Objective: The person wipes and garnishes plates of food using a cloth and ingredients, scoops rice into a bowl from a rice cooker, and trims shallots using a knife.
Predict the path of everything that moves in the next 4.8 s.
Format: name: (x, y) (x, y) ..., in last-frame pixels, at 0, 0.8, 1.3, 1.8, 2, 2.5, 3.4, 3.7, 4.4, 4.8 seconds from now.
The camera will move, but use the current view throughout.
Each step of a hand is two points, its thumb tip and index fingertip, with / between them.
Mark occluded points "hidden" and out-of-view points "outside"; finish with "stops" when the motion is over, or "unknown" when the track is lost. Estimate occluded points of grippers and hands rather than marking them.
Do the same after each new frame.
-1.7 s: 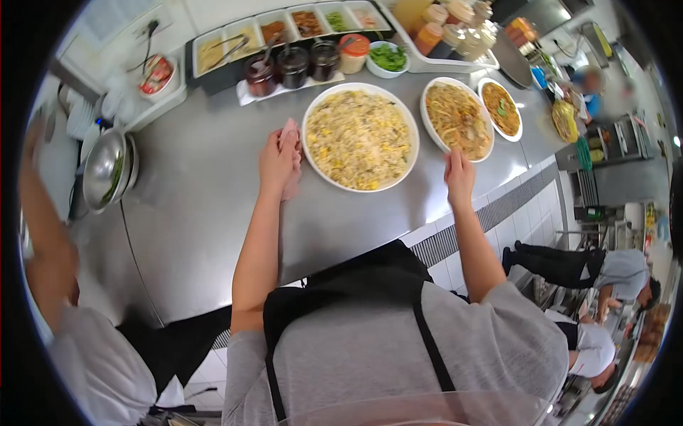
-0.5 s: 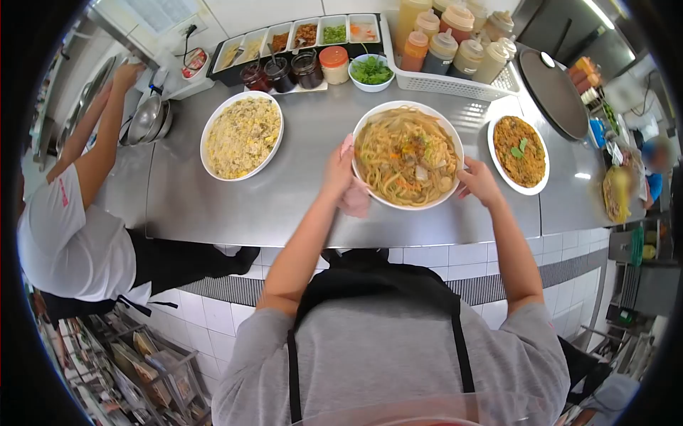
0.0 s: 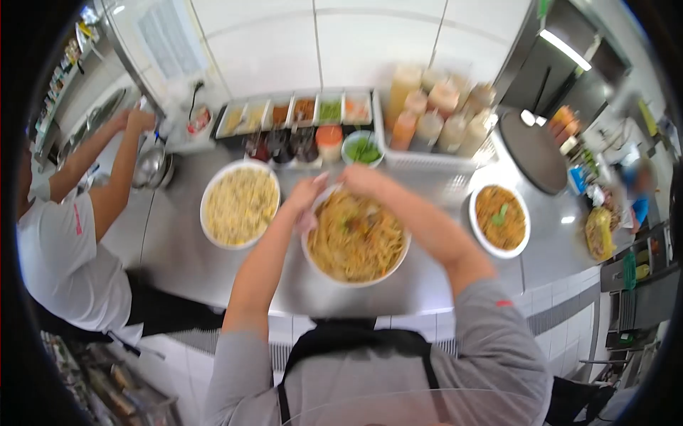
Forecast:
pink cloth: (309, 213) (417, 274) (450, 244) (431, 292) (385, 301) (222, 320) (271, 287) (274, 289) (155, 267) (121, 254)
white plate of thick noodles: (355, 234) (342, 230) stops
left hand: (324, 175)/(324, 181) (428, 243)/(427, 244) (465, 209)/(463, 207) (440, 264)/(433, 268) (389, 286)/(385, 271) (221, 304)/(215, 293) (275, 274)/(275, 264) (262, 268)/(258, 261) (127, 263)/(133, 253) (105, 253)/(107, 251)
right hand: (350, 183)/(342, 179) (527, 243)/(522, 239) (512, 243)/(520, 233) (476, 246)/(483, 221) (383, 282)/(376, 262) (318, 261)/(312, 257) (340, 296)/(340, 295) (339, 294)/(348, 297) (217, 288)/(222, 290) (160, 262)/(166, 265)

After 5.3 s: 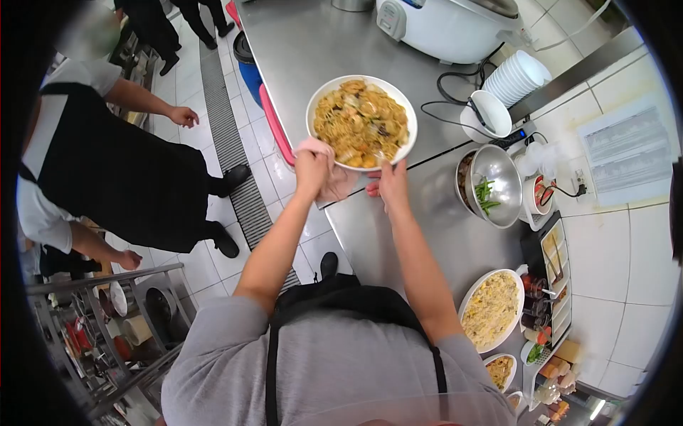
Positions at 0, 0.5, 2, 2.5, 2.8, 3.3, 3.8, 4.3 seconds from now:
pink cloth: (329, 175) (334, 185) (399, 188) (388, 188) (387, 193) (346, 269) (421, 350) (438, 360)
white plate of seafood noodles: (361, 122) (390, 216) (430, 252) (448, 268) (450, 277) (443, 284) (434, 274) (434, 274)
left hand: (320, 148)/(325, 150) (356, 169)/(356, 170) (425, 190)/(421, 188) (440, 190)/(437, 188) (442, 207)/(437, 202) (390, 250)/(385, 246) (441, 375)/(448, 366) (440, 383)/(454, 376)
right hand: (385, 159)/(394, 150) (437, 233)/(439, 215) (470, 269)/(473, 249) (520, 303)/(521, 296) (567, 342)/(565, 342) (564, 323)/(563, 321) (562, 323)/(560, 317) (572, 330)/(573, 320)

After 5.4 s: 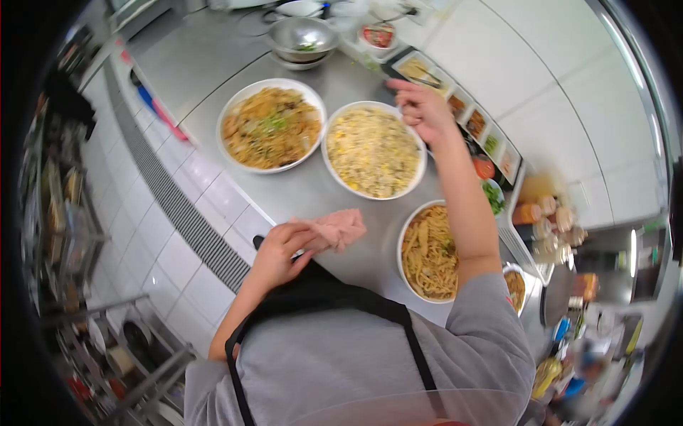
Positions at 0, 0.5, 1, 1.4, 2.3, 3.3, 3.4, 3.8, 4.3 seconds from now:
pink cloth: (335, 230) (335, 230) (335, 230) (335, 230) (347, 226) (300, 220) (300, 220) (349, 225) (226, 213)
small metal spoon: (470, 129) (470, 129) (476, 129) (480, 129) (490, 139) (268, 85) (279, 58) (414, 101) hidden
left hand: (312, 254)/(316, 238) (322, 237)/(329, 220) (311, 243)/(315, 228) (311, 243)/(315, 228) (333, 227)/(343, 218) (232, 197)/(237, 188) (254, 205)/(262, 196) (340, 237)/(350, 219) (217, 198)/(223, 196)
right hand: (406, 95)/(394, 82) (489, 133)/(493, 135) (487, 128)/(488, 129) (490, 132)/(485, 134) (493, 132)/(490, 127) (294, 101)/(283, 84) (295, 89)/(285, 74) (429, 120)/(426, 115) (389, 136)/(387, 127)

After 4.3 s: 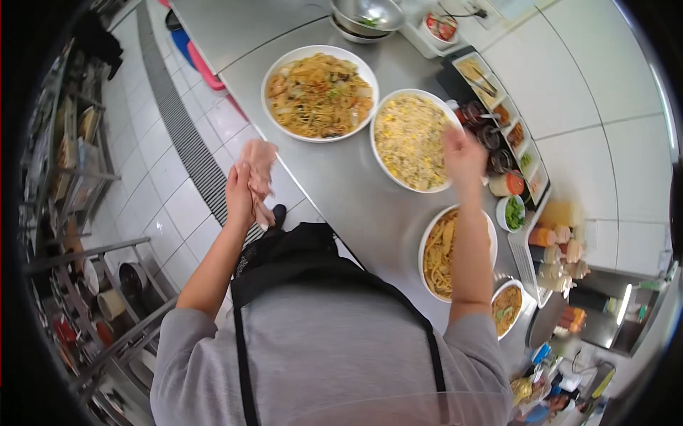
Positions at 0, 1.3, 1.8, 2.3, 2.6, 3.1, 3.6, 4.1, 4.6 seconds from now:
pink cloth: (259, 176) (345, 157) (444, 343) (468, 393) (494, 379) (494, 372) (491, 378) (370, 417) (315, 191)
white plate of seafood noodles: (319, 94) (286, 200) (412, 387) (481, 394) (527, 367) (550, 322) stops
left hand: (252, 158)/(258, 157) (305, 163)/(339, 185) (397, 399)/(404, 409) (480, 385)/(479, 387) (492, 382)/(500, 372) (487, 375)/(497, 369) (485, 382)/(493, 378) (337, 417)/(334, 408) (208, 295)/(202, 271)
right hand: (443, 134)/(442, 124) (300, 263)/(326, 238) outside/(406, 414) (463, 415)/(471, 408) (514, 388)/(520, 382) (544, 341)/(545, 335) (501, 373)/(500, 369) (384, 412)/(384, 408) (320, 187)/(323, 173)

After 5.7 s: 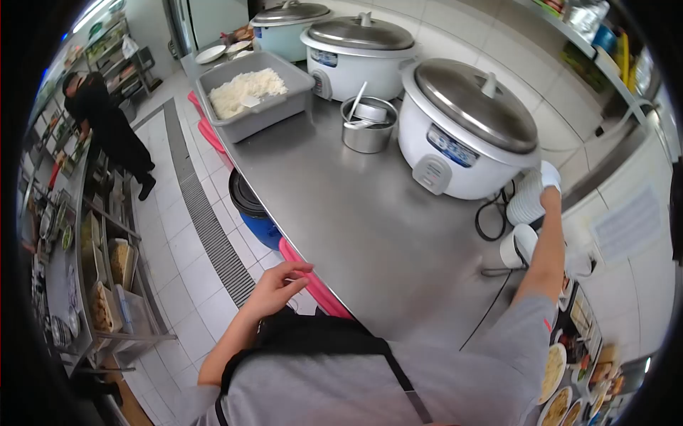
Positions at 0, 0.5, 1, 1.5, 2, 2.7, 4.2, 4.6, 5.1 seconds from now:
small white rice bowl: (546, 176) (465, 173) (275, 155) (263, 143) (282, 147) (236, 168) (269, 170) (282, 169) (336, 114)
steel rice cooker lid: (475, 103) (475, 103) (486, 110) (526, 131) (409, 309) (415, 279) stops
white plastic rice paddle: (356, 102) (356, 102) (356, 102) (356, 102) (356, 102) (355, 104) (492, 127) (482, 140) (483, 139)
left hand: (305, 278)/(309, 265) (388, 172)/(422, 190) (244, 143)/(280, 140) (242, 128)/(275, 130) (264, 127)/(299, 136) (212, 155)/(246, 151) (241, 154)/(279, 154) (252, 150)/(295, 150) (303, 95)/(342, 100)
right hand: (544, 189)/(545, 184) (478, 201)/(478, 186) (497, 79)/(507, 83) (537, 73)/(549, 84) (426, 269)/(442, 273) (353, 92)/(353, 89) (501, 122)/(495, 117) (490, 135)/(485, 128) (490, 137)/(486, 128)

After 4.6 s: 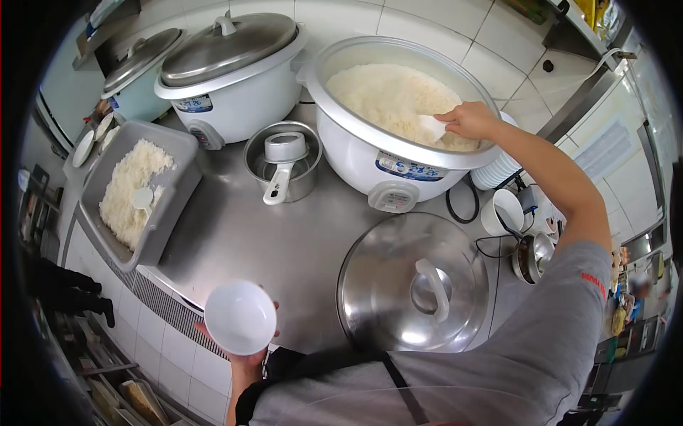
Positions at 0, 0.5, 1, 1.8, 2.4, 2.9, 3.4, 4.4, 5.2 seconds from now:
small white rice bowl: (240, 317) (256, 216) (296, 120) (386, 65) (354, 65) (326, 58) (342, 65) (391, 70) (380, 54)
white plastic rice paddle: (433, 127) (436, 127) (416, 126) (446, 77) (432, 124) (424, 135) (420, 73) (439, 83) (409, 96)
left hand: (193, 320)/(233, 281) (197, 219)/(250, 184) (241, 110)/(296, 93) (353, 44)/(379, 55) (316, 45)/(350, 51) (281, 44)/(319, 43) (300, 49)/(338, 51) (361, 49)/(383, 55) (349, 43)/(368, 32)
right hand: (451, 127)/(439, 117) (454, 132)/(443, 120) (430, 129)/(431, 132) (465, 72)/(454, 62) (449, 122)/(437, 111) (434, 140)/(420, 127) (443, 87)/(438, 85) (453, 94)/(442, 72) (417, 103)/(413, 93)

